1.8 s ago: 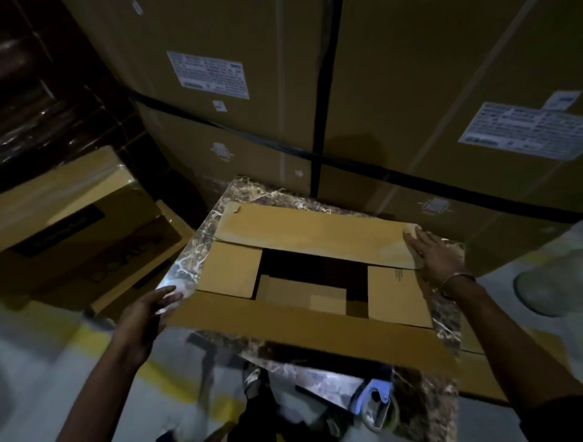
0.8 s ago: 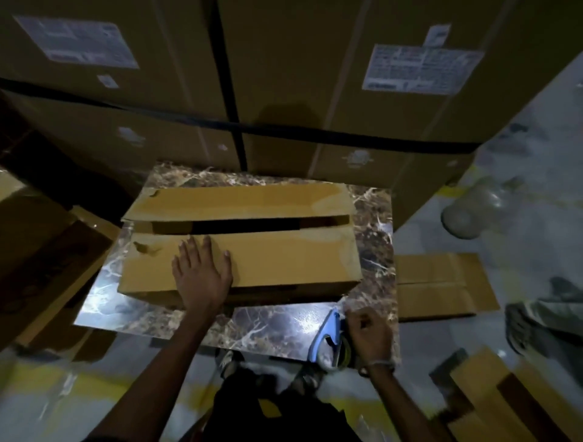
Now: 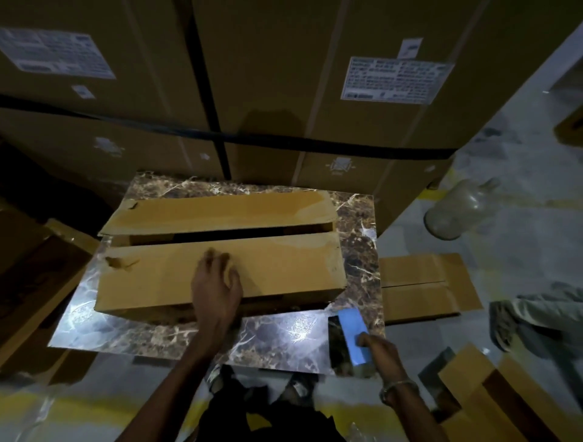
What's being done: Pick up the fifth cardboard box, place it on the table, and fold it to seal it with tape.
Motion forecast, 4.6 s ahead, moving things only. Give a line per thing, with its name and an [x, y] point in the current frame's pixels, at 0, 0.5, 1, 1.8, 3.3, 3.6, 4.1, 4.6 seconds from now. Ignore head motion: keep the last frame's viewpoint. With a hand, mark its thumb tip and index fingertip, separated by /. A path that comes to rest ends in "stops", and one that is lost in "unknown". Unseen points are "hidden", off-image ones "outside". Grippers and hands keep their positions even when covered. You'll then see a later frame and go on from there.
long brown cardboard box: [223, 253] [220, 249] [220, 249] [220, 249] [222, 250] [227, 247] [237, 247] [237, 251]
blue tape dispenser: [352, 339] [378, 318] [291, 294] [146, 228] [148, 237] [155, 236] [190, 236] [206, 231]
left hand: [234, 268]/[227, 259] [337, 292]/[349, 295] [240, 290]/[252, 286] [107, 240]/[109, 234] [104, 235]/[113, 230] [107, 231]/[120, 228] [116, 235]/[122, 232] [116, 235]/[121, 236]
right hand: [357, 343]/[358, 347] [396, 322]/[375, 308] [297, 288]/[288, 290] [121, 216]/[148, 226] [132, 226]/[154, 233] [141, 226]/[165, 232] [177, 226]/[203, 233] [189, 223]/[222, 229]

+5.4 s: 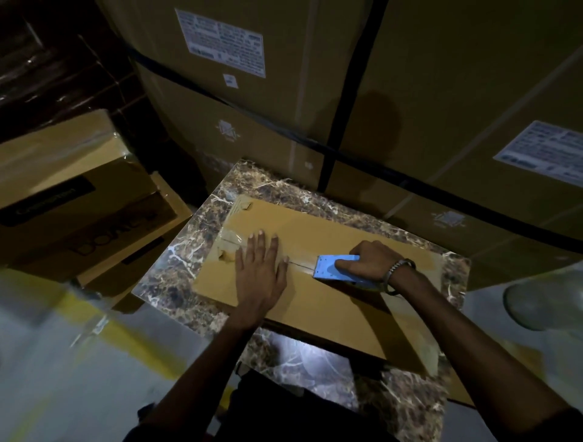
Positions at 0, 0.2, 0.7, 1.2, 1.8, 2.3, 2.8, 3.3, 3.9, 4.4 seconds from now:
long brown cardboard box: [321, 283] [319, 280] [323, 284] [322, 284] [327, 285] [328, 283] [336, 284] [337, 284] [341, 286] [333, 283]
blue tape dispenser: [345, 271] [350, 273] [434, 300] [490, 323] [502, 338] [493, 336] [493, 339] [490, 336] [484, 357] [447, 350]
left hand: [283, 259]/[272, 236] [280, 259]/[266, 236] [272, 258]/[264, 235] [270, 261]/[265, 238] [284, 259]/[265, 240] [449, 355]/[438, 305] [445, 350]/[444, 305] [444, 348]/[447, 307] [444, 349]/[439, 304] [448, 355]/[444, 323]
right hand: [335, 260]/[358, 273] [341, 264]/[358, 275] [419, 284]/[431, 299] [474, 307]/[497, 328] [481, 324]/[507, 343] [479, 322]/[483, 334] [474, 319]/[496, 341] [464, 314]/[494, 336] [468, 344]/[488, 365] [427, 351]/[430, 362]

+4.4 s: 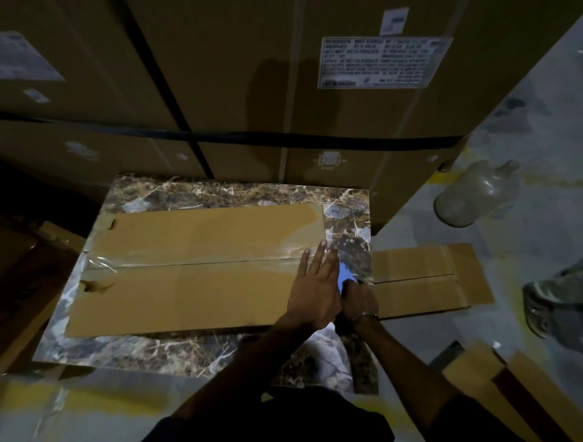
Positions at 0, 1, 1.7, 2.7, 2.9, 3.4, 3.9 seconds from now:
long brown cardboard box: [202, 266] [202, 266] [183, 273] [202, 271] [200, 272] [178, 269] [178, 269]
blue tape dispenser: [346, 281] [333, 295] hidden [343, 280] [345, 274] [321, 273] [313, 289]
left hand: [340, 286]/[336, 258] [123, 259]/[98, 249] [119, 251]/[103, 237] [277, 285]/[275, 264] [278, 285]/[277, 265] [316, 221]/[318, 247] [303, 258]/[309, 263]
right hand: [338, 288]/[345, 296] [277, 242]/[318, 224] [275, 255]/[313, 247] [338, 297]/[339, 299] [335, 286]/[346, 297] [331, 277]/[333, 284] [321, 288]/[319, 296]

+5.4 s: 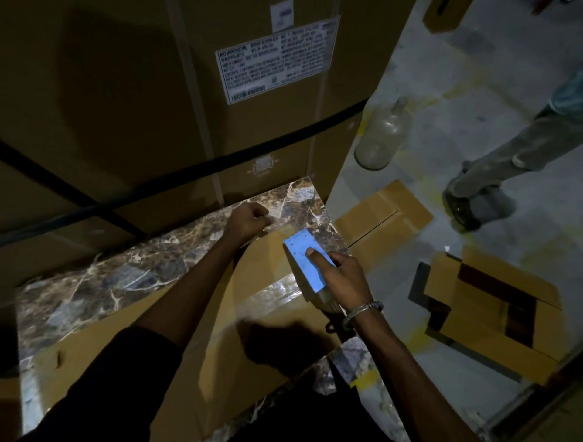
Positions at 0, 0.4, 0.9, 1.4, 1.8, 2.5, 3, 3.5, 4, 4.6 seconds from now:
long brown cardboard box: [205, 333] [210, 333] [207, 340] [201, 346] [191, 343] [189, 339] [193, 334] [196, 334] [216, 330] [186, 354]
blue tape dispenser: [310, 262] [308, 263] [318, 285] [325, 295] [362, 345] [359, 357] [375, 398] [366, 384] [365, 387] [362, 391]
left hand: [274, 218]/[269, 216] [289, 222]/[295, 222] [287, 222]/[293, 222] [303, 229]/[294, 224] [301, 226]/[291, 229] [337, 288]/[332, 279] [335, 283]/[331, 277] [360, 332]/[345, 330] [304, 224]/[288, 233] [352, 334]/[352, 329]
right hand: [308, 251]/[318, 272] [307, 248]/[323, 276] [317, 269]/[332, 297] [325, 278]/[347, 306] [358, 325]/[384, 354] [355, 336]/[376, 369] [377, 380]/[393, 420] [370, 370]/[374, 392] [367, 368]/[385, 404] [357, 372]/[354, 381]

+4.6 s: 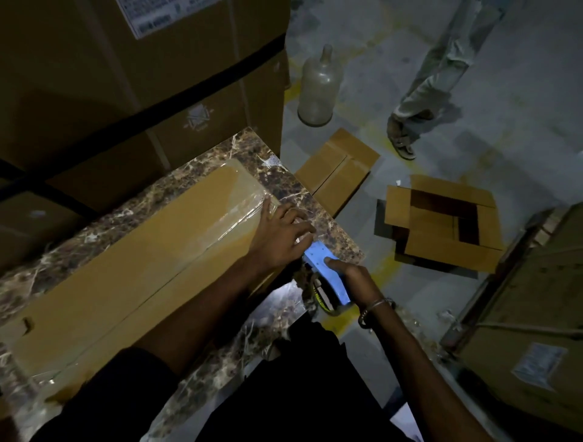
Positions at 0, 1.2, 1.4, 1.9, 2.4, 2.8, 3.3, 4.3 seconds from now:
long brown cardboard box: [159, 287] [166, 290] [165, 288] [160, 299] [165, 291] [168, 289] [169, 284] [173, 277]
blue tape dispenser: [326, 274] [330, 238] [327, 243] [326, 249] [326, 249] [324, 245] [323, 241] outside
left hand: [309, 234]/[310, 233] [314, 232]/[301, 223] [312, 241]/[304, 222] [279, 270]/[249, 236] [272, 267]/[246, 230] [271, 271]/[246, 230] [271, 270]/[245, 230] [18, 398]/[40, 393]
right hand: [319, 261]/[320, 273] [320, 244]/[331, 247] [319, 250]/[331, 259] [276, 218]/[286, 202] [228, 159]/[234, 161] [305, 232]/[304, 225] [318, 257]/[331, 249] [31, 429]/[72, 415]

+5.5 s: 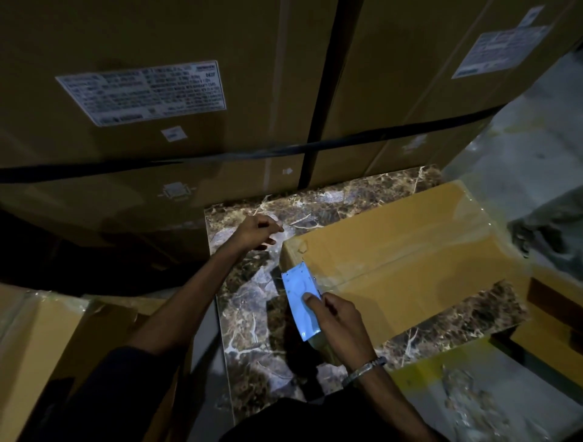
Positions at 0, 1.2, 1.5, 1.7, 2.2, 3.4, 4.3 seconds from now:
blue tape dispenser: [302, 302] [312, 299] [332, 342] [341, 361] [354, 372] outside [348, 441]
left hand: [282, 224]/[281, 232] [297, 224]/[308, 232] [295, 223]/[303, 233] [295, 224]/[302, 234] [306, 246]/[295, 232] [326, 276]/[296, 260] [326, 277]/[293, 260]
right hand: [307, 296]/[322, 318] [311, 283]/[313, 307] [328, 326]/[325, 332] [336, 341]/[333, 352] [335, 336]/[357, 366] [369, 418]/[368, 435] [338, 406]/[344, 434]

